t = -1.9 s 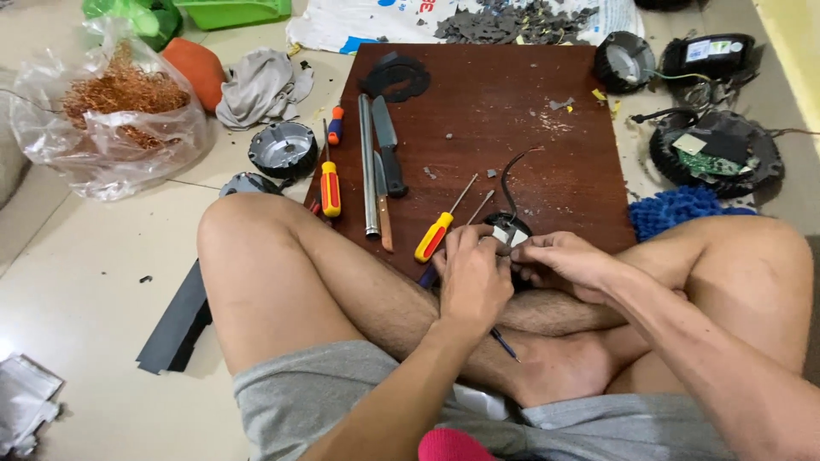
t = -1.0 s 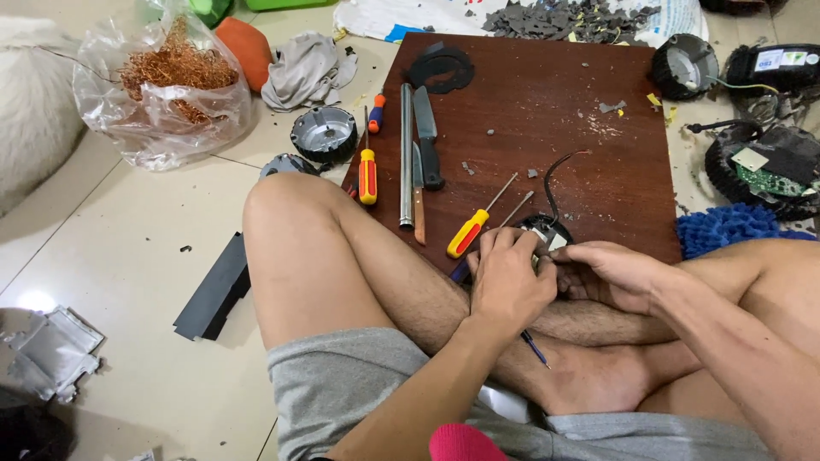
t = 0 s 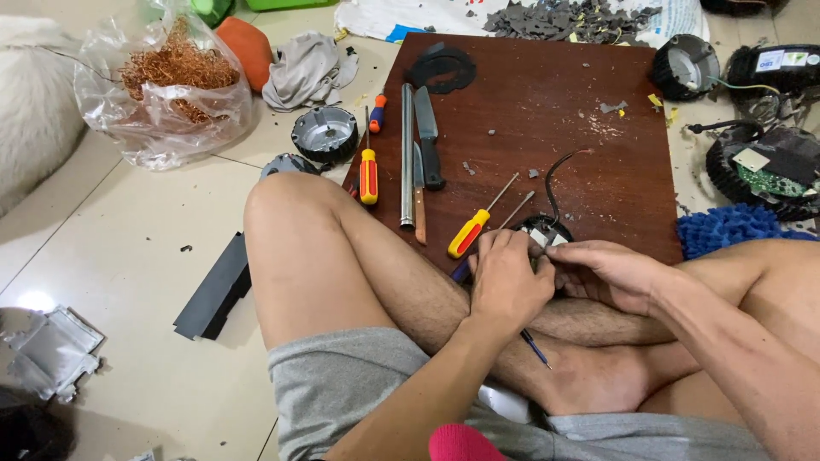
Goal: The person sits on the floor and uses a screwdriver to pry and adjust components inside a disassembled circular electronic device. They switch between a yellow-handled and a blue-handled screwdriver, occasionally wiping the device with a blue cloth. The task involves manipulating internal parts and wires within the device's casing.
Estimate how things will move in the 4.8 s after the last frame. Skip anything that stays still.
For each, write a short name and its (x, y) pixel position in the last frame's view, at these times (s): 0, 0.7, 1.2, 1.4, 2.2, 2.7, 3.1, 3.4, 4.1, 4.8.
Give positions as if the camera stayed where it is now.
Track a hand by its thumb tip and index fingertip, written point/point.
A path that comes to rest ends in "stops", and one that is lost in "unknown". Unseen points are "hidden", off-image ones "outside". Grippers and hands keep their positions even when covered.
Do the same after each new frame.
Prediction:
round black electronic device with wires: (542, 250) (544, 253) (541, 253) (536, 249) (548, 230) (589, 207) (591, 215) (596, 215) (595, 219) (589, 223)
blue-handled screwdriver: (493, 236) (493, 236) (493, 236) (493, 236) (499, 234) (503, 233) (513, 238) (466, 188) (452, 196) (452, 196)
yellow and red screwdriver: (483, 215) (483, 215) (483, 215) (483, 215) (483, 215) (483, 215) (483, 215) (483, 215) (487, 211) (436, 176)
left hand: (545, 265)/(535, 259) (546, 265)/(536, 259) (529, 253)/(506, 227) (528, 239)/(503, 225) (534, 223)/(514, 225) (489, 263)/(488, 242) (480, 257)/(488, 254) (462, 221)/(459, 202) (487, 230)/(472, 218) (433, 198)/(426, 171)
right hand: (551, 251)/(544, 261) (547, 255)/(549, 264) (574, 230)/(570, 232) (604, 202)/(600, 202) (569, 221)/(592, 223) (603, 201)/(626, 194) (584, 198)/(617, 203) (594, 202)/(629, 198) (586, 211)/(604, 194) (599, 191)/(608, 197)

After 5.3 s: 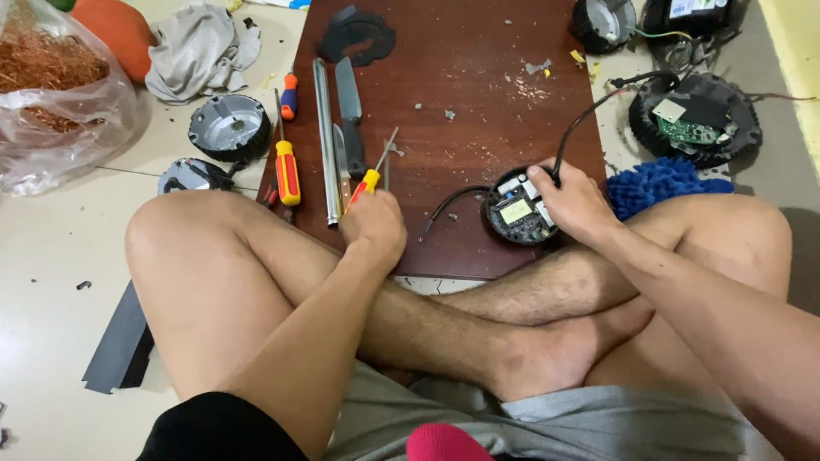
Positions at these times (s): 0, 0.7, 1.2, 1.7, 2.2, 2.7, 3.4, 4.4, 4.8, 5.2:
round black electronic device with wires: (524, 205) (525, 204) (525, 206) (522, 208) (533, 199) (529, 204) (533, 198) (543, 199) stops
blue-handled screwdriver: (386, 199) (448, 250) (464, 244) (470, 248) (476, 252) (478, 265) (486, 251) (472, 239) stops
yellow and red screwdriver: (373, 174) (406, 189) stops
left hand: (381, 208)/(385, 215) (450, 251)/(462, 245) (458, 245)/(459, 244) (463, 236)/(469, 244) (475, 270)/(482, 262) (480, 272)/(488, 269) (478, 272)/(490, 248) (468, 253)/(489, 244) (472, 249)/(489, 242) (476, 253)/(484, 244)
right hand: (535, 171)/(533, 173) (532, 173)/(532, 174) (527, 174)/(530, 173) (524, 176)/(528, 176) (534, 169)/(536, 168) (532, 171)/(534, 173) (532, 168)/(535, 172) (542, 171)/(544, 173) (544, 168)/(544, 170) (556, 165)/(563, 168)

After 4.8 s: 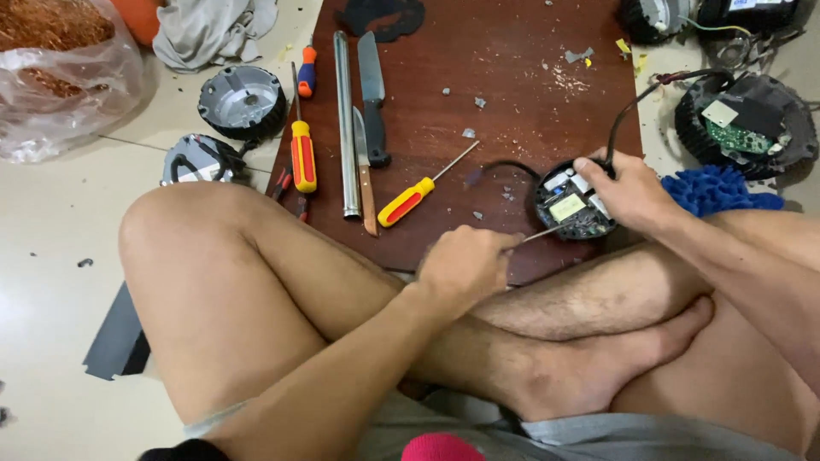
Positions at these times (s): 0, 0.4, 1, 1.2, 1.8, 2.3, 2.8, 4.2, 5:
left hand: (499, 254)/(516, 246) (502, 258)/(510, 248) (499, 254)/(486, 260) (498, 253)/(489, 258) (497, 255)/(489, 259) (502, 250)/(483, 265) (507, 251)/(491, 280) (504, 244)/(490, 260) (505, 251)/(491, 275)
right hand: (577, 168)/(576, 169) (591, 165)/(597, 169) (589, 165)/(598, 166) (589, 164)/(598, 166) (590, 165)/(598, 168) (587, 165)/(595, 167) (584, 171)/(587, 179) (589, 167)/(598, 171) (588, 168)/(594, 173)

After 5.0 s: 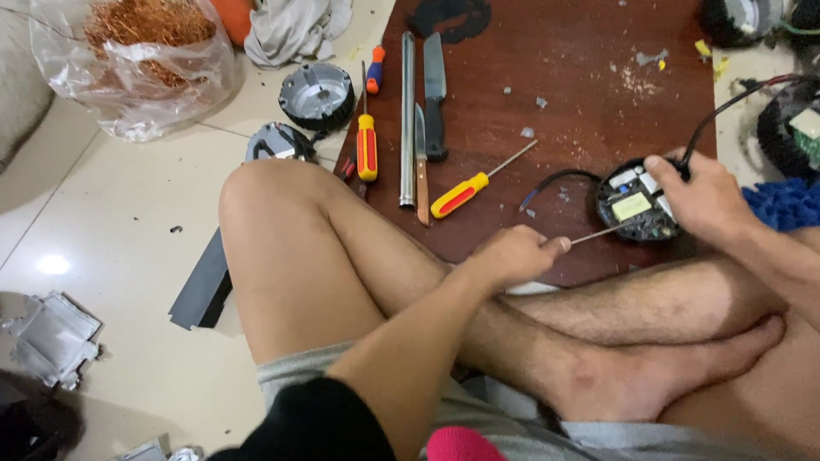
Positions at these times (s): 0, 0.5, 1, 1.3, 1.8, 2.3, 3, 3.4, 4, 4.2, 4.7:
round black electronic device with wires: (639, 200) (633, 197) (638, 199) (639, 198) (637, 200) (641, 203) (617, 208) stops
blue-handled screwdriver: (560, 246) (554, 244) (559, 238) (557, 224) hidden hidden hidden (544, 224) (530, 231) (529, 238) (540, 247)
left hand: (562, 243)/(543, 267) (553, 241)/(539, 260) (557, 242)/(532, 242) (556, 228)/(527, 231) (598, 222)/(593, 234) (634, 204)/(626, 205) (567, 235)/(545, 242) (530, 218)/(510, 218) (534, 233)/(501, 239) (532, 237)/(507, 252) (543, 246)/(509, 256)
right hand: (658, 166)/(663, 172) (654, 163)/(660, 170) (643, 163)/(649, 168) (648, 164)/(653, 170) (647, 165)/(651, 174) (634, 166)/(627, 177) (625, 167)/(621, 174) (618, 172)/(617, 176) (615, 172)/(613, 174) (614, 171)/(613, 171) (625, 175)/(626, 174)

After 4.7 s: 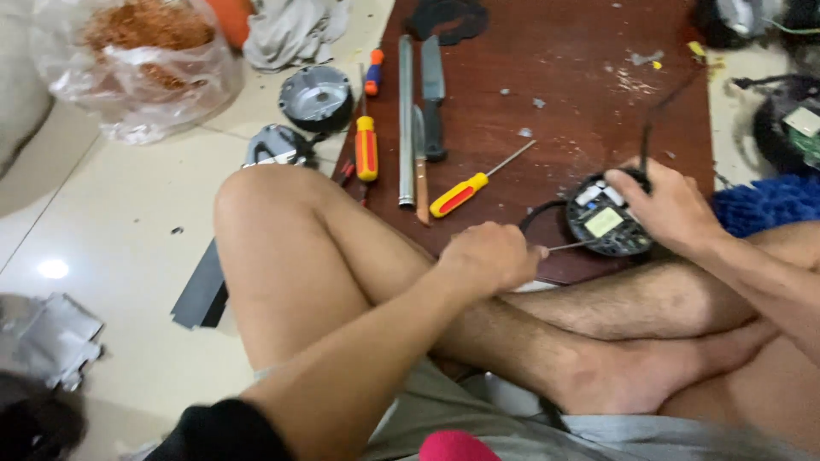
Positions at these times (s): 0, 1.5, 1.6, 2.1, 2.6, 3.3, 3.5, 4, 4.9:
round black electronic device with wires: (610, 214) (614, 204) (615, 205) (616, 206) (638, 205) (620, 220) (618, 218) (614, 215) (600, 209)
blue-handled screwdriver: (536, 252) (528, 251) (529, 251) (531, 250) (574, 248) (548, 260) (527, 270) (530, 273) hidden
left hand: (538, 251)/(505, 260) (514, 257)/(506, 261) (534, 254)/(507, 266) (533, 247)/(500, 263) (563, 255)/(555, 261) (551, 267)/(531, 270) (507, 285)/(532, 273) (514, 286)/(541, 275) (550, 251)/(533, 244)
right hand: (618, 181)/(620, 180) (603, 229)/(667, 157) (604, 228)/(669, 158) (600, 228)/(668, 156) (639, 170)/(679, 176) (626, 228)/(644, 186) (607, 242)/(645, 181) (617, 244)/(666, 183) (620, 191)/(628, 181)

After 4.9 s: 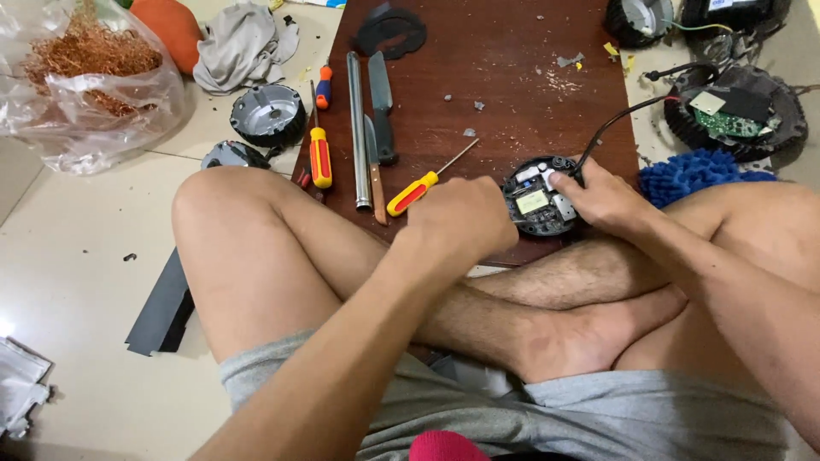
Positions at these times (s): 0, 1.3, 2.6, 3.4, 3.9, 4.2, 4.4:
round black electronic device with wires: (542, 196) (567, 176) (548, 187) (547, 192) (553, 188) stops
blue-handled screwdriver: hidden (503, 238) hidden (478, 236) (480, 233) (476, 234) (490, 241)
left hand: (493, 227)/(479, 225) (503, 235)/(506, 232) (503, 201)/(506, 202) (454, 255)/(481, 239) (456, 247)/(484, 230) (475, 243)/(487, 232) (468, 257)/(493, 235)
right hand: (556, 176)/(563, 169) (567, 164)/(595, 149) (544, 175)/(563, 154) (546, 182)/(563, 168) (552, 179)/(569, 164) stops

